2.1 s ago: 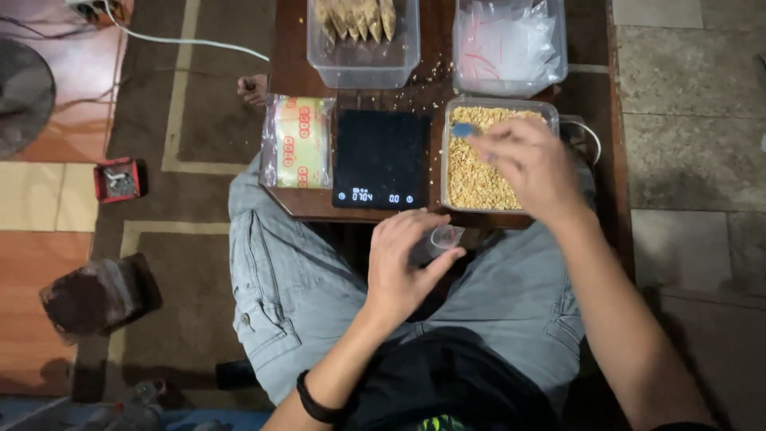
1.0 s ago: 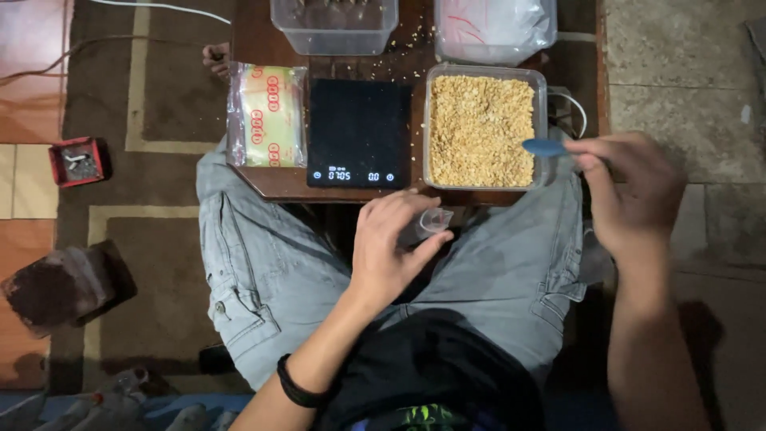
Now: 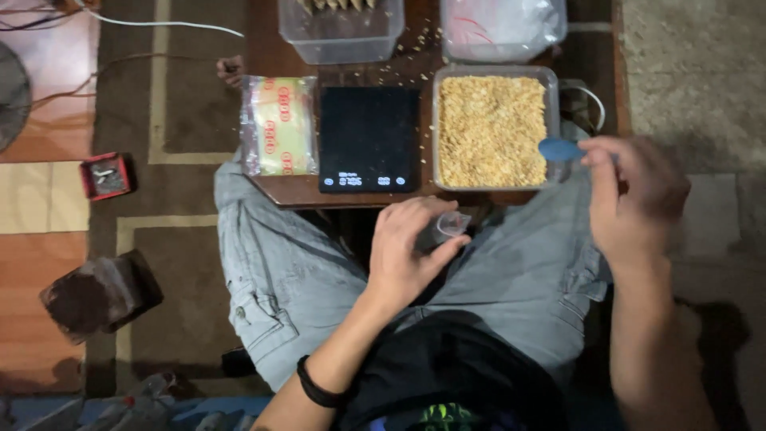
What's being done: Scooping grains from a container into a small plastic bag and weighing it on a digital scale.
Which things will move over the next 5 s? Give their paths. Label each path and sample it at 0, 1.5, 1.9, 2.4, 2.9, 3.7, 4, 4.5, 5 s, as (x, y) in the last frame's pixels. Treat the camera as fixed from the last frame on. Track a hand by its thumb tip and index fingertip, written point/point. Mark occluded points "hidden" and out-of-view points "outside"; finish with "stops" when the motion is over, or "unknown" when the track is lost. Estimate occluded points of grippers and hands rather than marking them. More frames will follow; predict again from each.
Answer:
blue plastic spoon: (578, 151) (582, 136) (596, 128) (578, 154) (568, 157) (578, 165) (551, 166) (601, 147) (604, 148)
small clear plastic bag: (446, 227) (498, 152) (504, 151) (508, 152) (516, 154) (507, 145) (504, 151) (510, 160) (511, 156)
left hand: (467, 245)/(453, 209) (508, 175)/(500, 128) (515, 172)/(506, 125) (521, 168)/(513, 129) (528, 177)/(520, 131) (526, 167)/(514, 128) (523, 177)/(511, 131) (528, 183)/(522, 135) (529, 179)/(522, 137)
right hand: (594, 156)/(585, 146) (609, 127)/(587, 129) (624, 119)/(598, 121) (604, 147)/(593, 142) (596, 145)/(576, 149) (606, 156)/(588, 157) (575, 157)/(556, 159) (639, 135)/(614, 138) (630, 148)/(621, 141)

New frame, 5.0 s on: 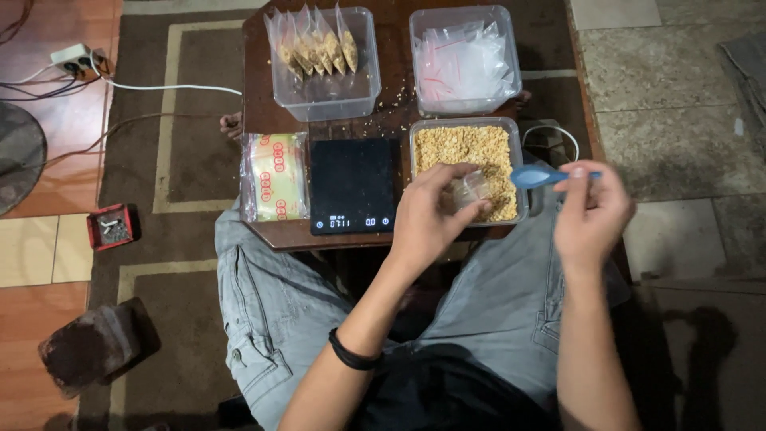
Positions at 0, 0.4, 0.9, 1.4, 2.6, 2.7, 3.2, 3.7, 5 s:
blue plastic spoon: (553, 176) (519, 184) (541, 179) (540, 181) (517, 180) (541, 178) (524, 188) (526, 179) (546, 181)
right hand: (575, 175)/(566, 170) (539, 176)/(523, 178) (568, 173)/(548, 173) (565, 174)/(547, 176) (545, 168)/(528, 172) (565, 169)/(547, 172) (541, 178)/(526, 182) (548, 167)/(530, 172) (576, 172)/(555, 176)

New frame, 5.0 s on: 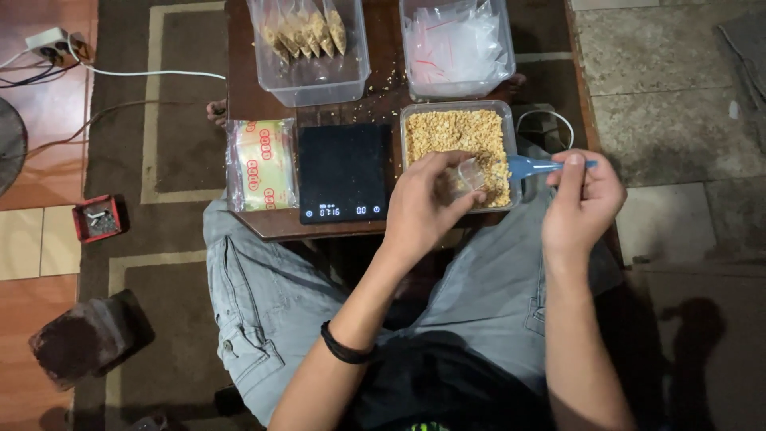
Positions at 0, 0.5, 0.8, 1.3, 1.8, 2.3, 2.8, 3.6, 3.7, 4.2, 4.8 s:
blue plastic spoon: (545, 166) (562, 163) (528, 175) (527, 171) (520, 157) (521, 182) (551, 158) (505, 181) (509, 179) (545, 157) (529, 173)
left hand: (481, 201)/(469, 160) (488, 188)/(467, 142) (483, 181)/(465, 139) (486, 185)/(462, 140) (486, 190)/(471, 146) (483, 183)/(463, 144) (483, 192)/(466, 149) (481, 185)/(464, 145) (482, 185)/(463, 146) (482, 193)/(468, 151) (478, 182)/(459, 143)
right hand: (576, 157)/(553, 161) (592, 165)/(579, 159) (549, 169)/(534, 169) (553, 164)/(535, 165) (548, 150)/(536, 151) (538, 170)/(524, 175) (582, 152)/(569, 152) (520, 170)/(507, 174) (527, 169)/(512, 172) (575, 153)/(558, 153) (555, 162)/(540, 165)

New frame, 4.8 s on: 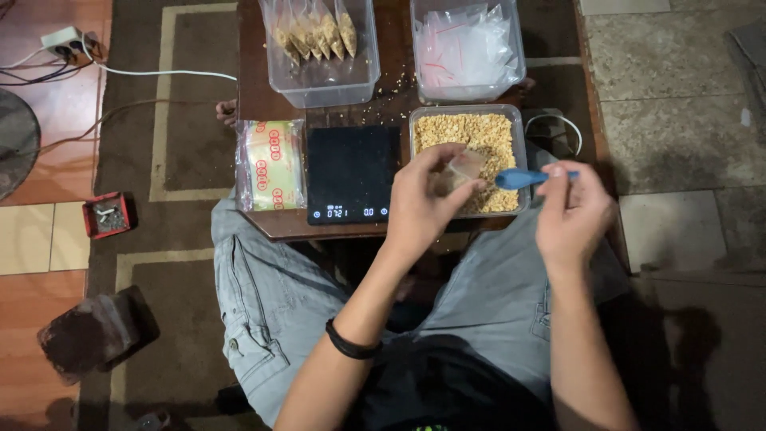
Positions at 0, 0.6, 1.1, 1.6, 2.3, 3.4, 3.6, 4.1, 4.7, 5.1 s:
blue plastic spoon: (534, 177) (548, 162) (549, 156) (515, 160) (517, 158) (540, 159) (520, 167) (514, 175) (541, 161) (526, 162)
right hand: (560, 166)/(544, 169) (576, 157)/(560, 157) (575, 150)/(555, 152) (533, 155)/(518, 154) (545, 148)/(530, 148) (568, 153)/(546, 155) (548, 158)/(532, 161) (533, 168)/(519, 170) (571, 152)/(548, 154) (550, 157)/(533, 157)

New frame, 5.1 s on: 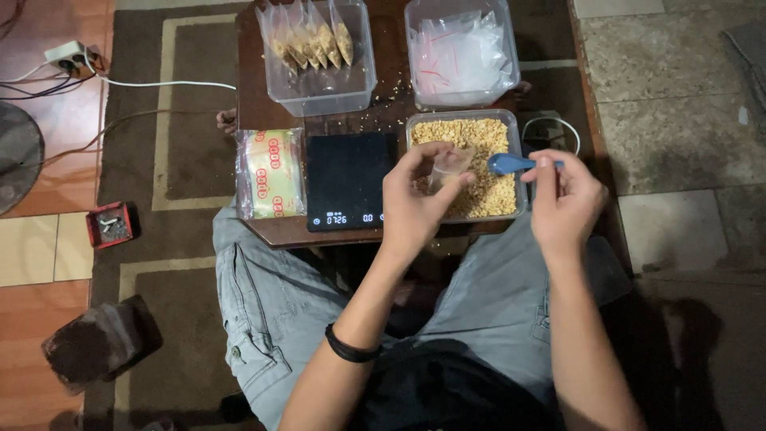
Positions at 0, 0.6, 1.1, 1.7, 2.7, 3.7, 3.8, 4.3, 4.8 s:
blue plastic spoon: (524, 164) (521, 168) (512, 172) hidden hidden (505, 179) (506, 176) (509, 167) (524, 165)
small clear plastic bag: (449, 166) (443, 168) (453, 166) (471, 166) (466, 172) (438, 182) (437, 180) (438, 182) (452, 180)
left hand: (476, 180)/(454, 148) (464, 175)/(438, 142) (480, 182)/(452, 147) (492, 189)/(451, 151) (479, 207)/(454, 203) (471, 191)/(441, 153) (470, 191)/(433, 149) (473, 194)/(440, 159) (479, 195)/(452, 158)
right hand: (547, 158)/(530, 158) (542, 163)/(525, 164) (529, 172)/(519, 170) (472, 190)/(481, 178) (479, 184)/(486, 179) (534, 186)/(547, 176) (526, 185)/(533, 178) (517, 162)/(504, 161) (545, 158)/(528, 158)

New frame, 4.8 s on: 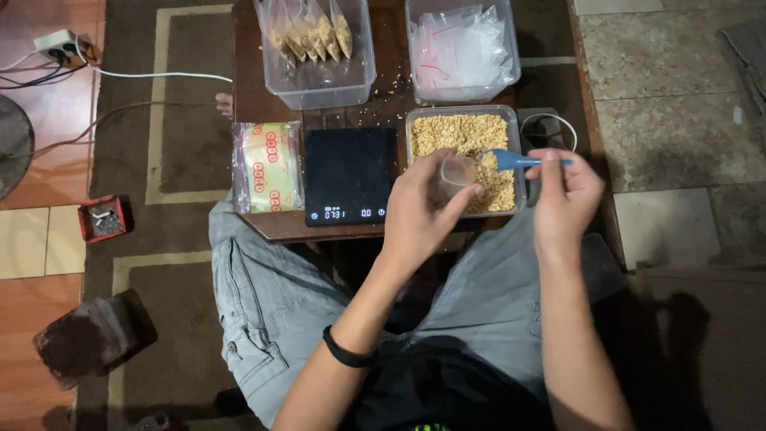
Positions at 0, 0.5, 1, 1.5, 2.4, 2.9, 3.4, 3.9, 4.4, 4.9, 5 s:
blue plastic spoon: (527, 160) (536, 157) (515, 177) (552, 158) (516, 187) (542, 157) (522, 178) (544, 165) (541, 163) (510, 177) (522, 176)
small clear plastic bag: (454, 175) (465, 169) (453, 164) (472, 172) (457, 168) (476, 169) (456, 167) (464, 168) (466, 169) (456, 165) (457, 168)
left hand: (481, 190)/(454, 152) (488, 186)/(460, 145) (482, 179)/(456, 143) (495, 192)/(470, 145) (481, 183)/(456, 145) (492, 191)/(474, 146) (480, 180)/(455, 143) (484, 188)/(461, 149) stops
right hand: (548, 154)/(531, 153) (552, 159)/(544, 155) (527, 171)/(516, 173) (578, 152)/(556, 153) (533, 177)/(520, 180) (564, 148)/(543, 152) (536, 169)/(527, 173) (567, 158)/(549, 160) (557, 165)/(550, 161) (525, 170)/(514, 172) (539, 168)/(526, 170)

